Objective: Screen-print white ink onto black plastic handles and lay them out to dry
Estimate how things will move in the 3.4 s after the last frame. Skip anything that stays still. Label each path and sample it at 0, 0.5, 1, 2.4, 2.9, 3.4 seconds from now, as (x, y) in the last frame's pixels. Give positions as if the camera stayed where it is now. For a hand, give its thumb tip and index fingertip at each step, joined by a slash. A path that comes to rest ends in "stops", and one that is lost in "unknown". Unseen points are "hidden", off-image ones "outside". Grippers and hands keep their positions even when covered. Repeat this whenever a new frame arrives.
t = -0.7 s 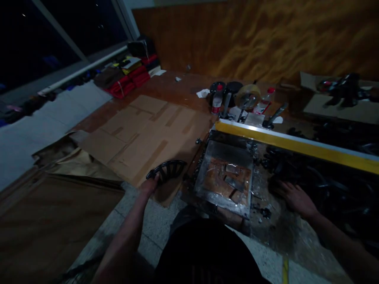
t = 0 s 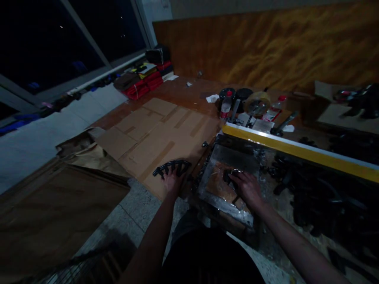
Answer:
aluminium screen-printing frame: (296, 148) (296, 148) (296, 148) (296, 148) (296, 148) (257, 180)
bunch of black plastic handles: (172, 166) (155, 149) (158, 125) (177, 109) (180, 111) (180, 111)
black plastic handle: (231, 175) (236, 178) (236, 178) (236, 178) (223, 172) hidden
left hand: (185, 173)/(177, 167) (138, 156)/(154, 151) (160, 130)/(163, 130) (184, 118)/(182, 112) (195, 131)/(196, 131) (217, 156)/(219, 159)
right hand: (237, 181)/(229, 176) (207, 174)/(200, 174) (184, 157)/(188, 151) (185, 151)/(188, 144) (216, 172)/(218, 164) (292, 179)/(283, 175)

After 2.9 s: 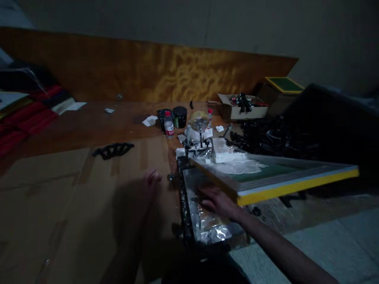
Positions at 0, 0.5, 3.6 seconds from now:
aluminium screen-printing frame: (266, 172) (217, 185) (224, 189)
left hand: (157, 174)/(157, 171) (205, 196)/(205, 194) (201, 201)/(204, 198)
right hand: (203, 204)/(198, 192) (250, 170)/(242, 168) (237, 191)/(229, 186)

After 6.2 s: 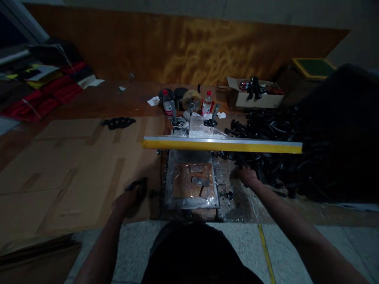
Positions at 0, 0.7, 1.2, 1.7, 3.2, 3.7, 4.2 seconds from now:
aluminium screen-printing frame: (220, 144) (230, 138) (202, 175) (203, 175) (211, 146) (211, 146) (205, 174)
ink squeegee: (197, 126) (197, 126) (197, 126) (196, 179) (196, 124) stops
bunch of black plastic handles: (137, 187) (127, 190) (127, 190) (127, 190) hidden (132, 195) (132, 195)
black plastic handle: (238, 170) (193, 174) hidden hidden hidden hidden hidden
black plastic handle: hidden hidden hidden hidden (249, 176) (205, 172) hidden
left hand: (138, 186)/(133, 196) (160, 132)/(168, 136) (175, 181)/(172, 173) (175, 181)/(174, 174) unknown
right hand: (241, 173)/(238, 172) (195, 177)/(197, 175) (214, 151)/(216, 138) (200, 182)/(197, 183) (251, 176)/(250, 172) (215, 176)/(208, 170) unknown

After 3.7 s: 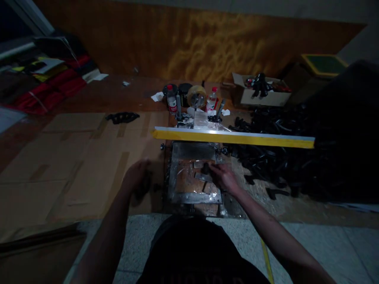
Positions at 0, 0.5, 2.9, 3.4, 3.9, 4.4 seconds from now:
aluminium screen-printing frame: (231, 136) (208, 170) (247, 135) (243, 135) (209, 172) (205, 172)
ink squeegee: (201, 119) (201, 119) (201, 119) (201, 119) (201, 119) (196, 168)
bunch of black plastic handles: (142, 188) (142, 188) (134, 186) (123, 186) stops
black plastic handle: hidden hidden (251, 173) (193, 169) hidden hidden
left hand: (146, 161)/(149, 166) (172, 166)/(175, 163) (133, 194)/(130, 193) (157, 133)/(168, 135) unknown

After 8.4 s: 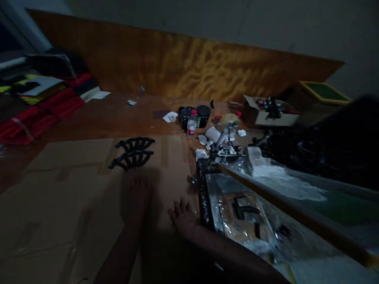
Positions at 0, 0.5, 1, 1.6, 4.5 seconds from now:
aluminium screen-printing frame: (302, 201) (302, 201) (279, 220) (255, 215) (251, 173)
ink squeegee: (256, 160) (256, 160) (256, 160) (265, 230) (239, 151)
black plastic handle: (245, 209) (238, 210) hidden hidden (188, 219)
left hand: (149, 183)/(145, 176) (189, 200)/(184, 194) (241, 217)/(234, 209) (225, 222)/(215, 208) (187, 230)/(181, 228)
right hand: (175, 223)/(169, 212) (235, 227)/(226, 215) (285, 185)/(274, 179) (259, 222)/(251, 220) (285, 191)/(280, 184)

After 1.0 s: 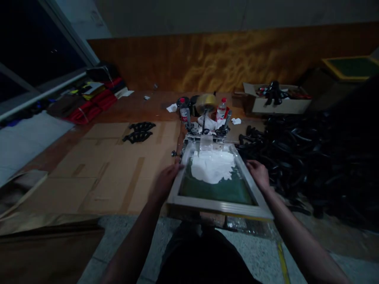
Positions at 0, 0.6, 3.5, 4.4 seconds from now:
aluminium screen-printing frame: (216, 178) (208, 179) (219, 149) (212, 181)
ink squeegee: (206, 145) (201, 183) (208, 129) (208, 129)
left hand: (178, 165)/(183, 166) (185, 182)/(184, 174) (160, 184)/(158, 185) (183, 179)/(183, 170)
right hand: (245, 160)/(241, 157) (208, 184)/(204, 183) (245, 166)/(245, 162) (230, 153)/(234, 143)

